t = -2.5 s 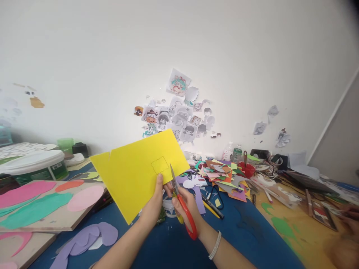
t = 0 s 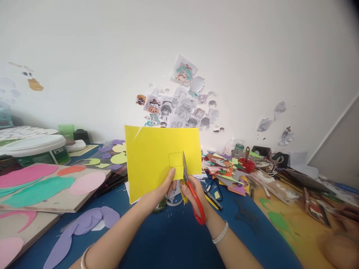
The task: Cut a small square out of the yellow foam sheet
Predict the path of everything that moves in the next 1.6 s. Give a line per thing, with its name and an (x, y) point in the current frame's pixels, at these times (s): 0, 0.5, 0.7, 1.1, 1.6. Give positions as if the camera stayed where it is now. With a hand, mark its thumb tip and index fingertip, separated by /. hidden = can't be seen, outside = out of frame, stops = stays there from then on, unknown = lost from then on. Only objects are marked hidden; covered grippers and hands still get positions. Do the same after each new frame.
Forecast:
left hand: (176, 170)/(169, 192) (179, 169)/(176, 195) (178, 169)/(173, 195) (176, 171)/(170, 189) (181, 170)/(173, 196)

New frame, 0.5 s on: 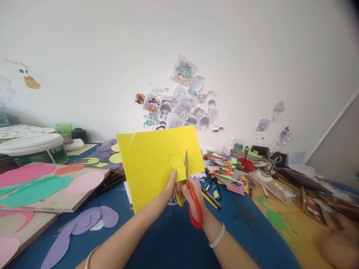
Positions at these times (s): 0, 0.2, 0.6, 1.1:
yellow foam sheet: (160, 162) (162, 161) (165, 155) (163, 160)
left hand: (179, 168)/(176, 194) (178, 168)/(172, 194) (176, 170)/(169, 188) (180, 169)/(173, 195)
right hand: (177, 184)/(174, 177) (178, 184)/(174, 177) (182, 183)/(179, 182) (179, 184)/(176, 179)

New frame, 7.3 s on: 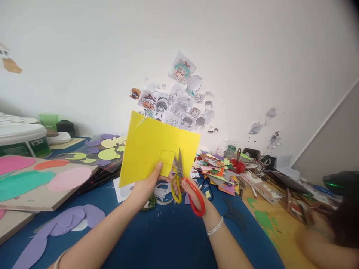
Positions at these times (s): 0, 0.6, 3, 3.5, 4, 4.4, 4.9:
yellow foam sheet: (159, 151) (167, 148) (166, 146) (171, 150) (169, 148) (168, 147) (171, 151)
scissors with red and yellow handles: (183, 181) (190, 183) (183, 184) stops
left hand: (163, 164)/(164, 166) (160, 160)/(158, 165) (169, 166)/(162, 175) (168, 170)/(163, 172) (170, 168)/(166, 175) (170, 166)/(167, 174) (169, 167)/(162, 173)
right hand: (182, 179)/(173, 182) (193, 175)/(178, 192) (172, 188)/(168, 183) (178, 191)/(171, 184) (172, 188)/(168, 184) (173, 186)/(169, 182) unknown

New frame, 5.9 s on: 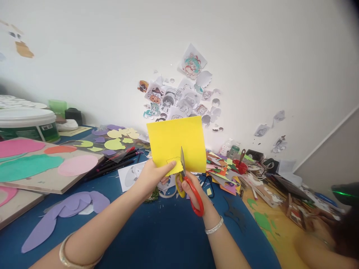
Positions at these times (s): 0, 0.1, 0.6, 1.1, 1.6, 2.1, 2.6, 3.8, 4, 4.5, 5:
yellow foam sheet: (177, 144) (177, 144) (178, 144) (185, 145) (187, 146) (189, 152) (190, 156) (191, 156) (189, 159) (183, 164) (183, 160)
right hand: (182, 181)/(178, 183) (183, 181)/(178, 184) (180, 180)/(177, 183) (183, 177)/(178, 182) (183, 177)/(172, 173) (183, 183)/(171, 173) (182, 186)/(171, 175) (181, 181)/(172, 174) (180, 183)/(172, 172) (177, 188)/(172, 173) (182, 185)/(172, 183)

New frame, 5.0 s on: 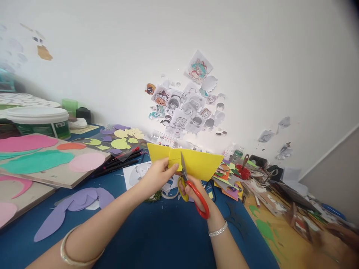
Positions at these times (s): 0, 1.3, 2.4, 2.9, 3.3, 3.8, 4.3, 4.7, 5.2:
yellow foam sheet: (187, 162) (188, 161) (186, 164) (188, 163) (186, 165) (175, 162) (177, 158) (171, 156) (166, 152)
right hand: (186, 186)/(176, 184) (183, 183)/(177, 183) (179, 187)/(175, 179) (182, 185)/(179, 186) (181, 187)/(178, 187) (179, 191)/(172, 179) (183, 184)/(177, 185) stops

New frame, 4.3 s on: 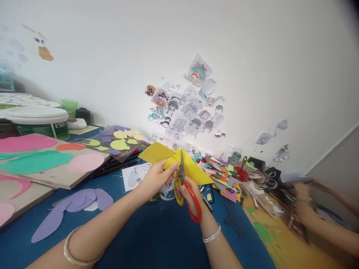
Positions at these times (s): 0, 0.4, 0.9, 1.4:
yellow foam sheet: (176, 159) (170, 157) (165, 154) (167, 153)

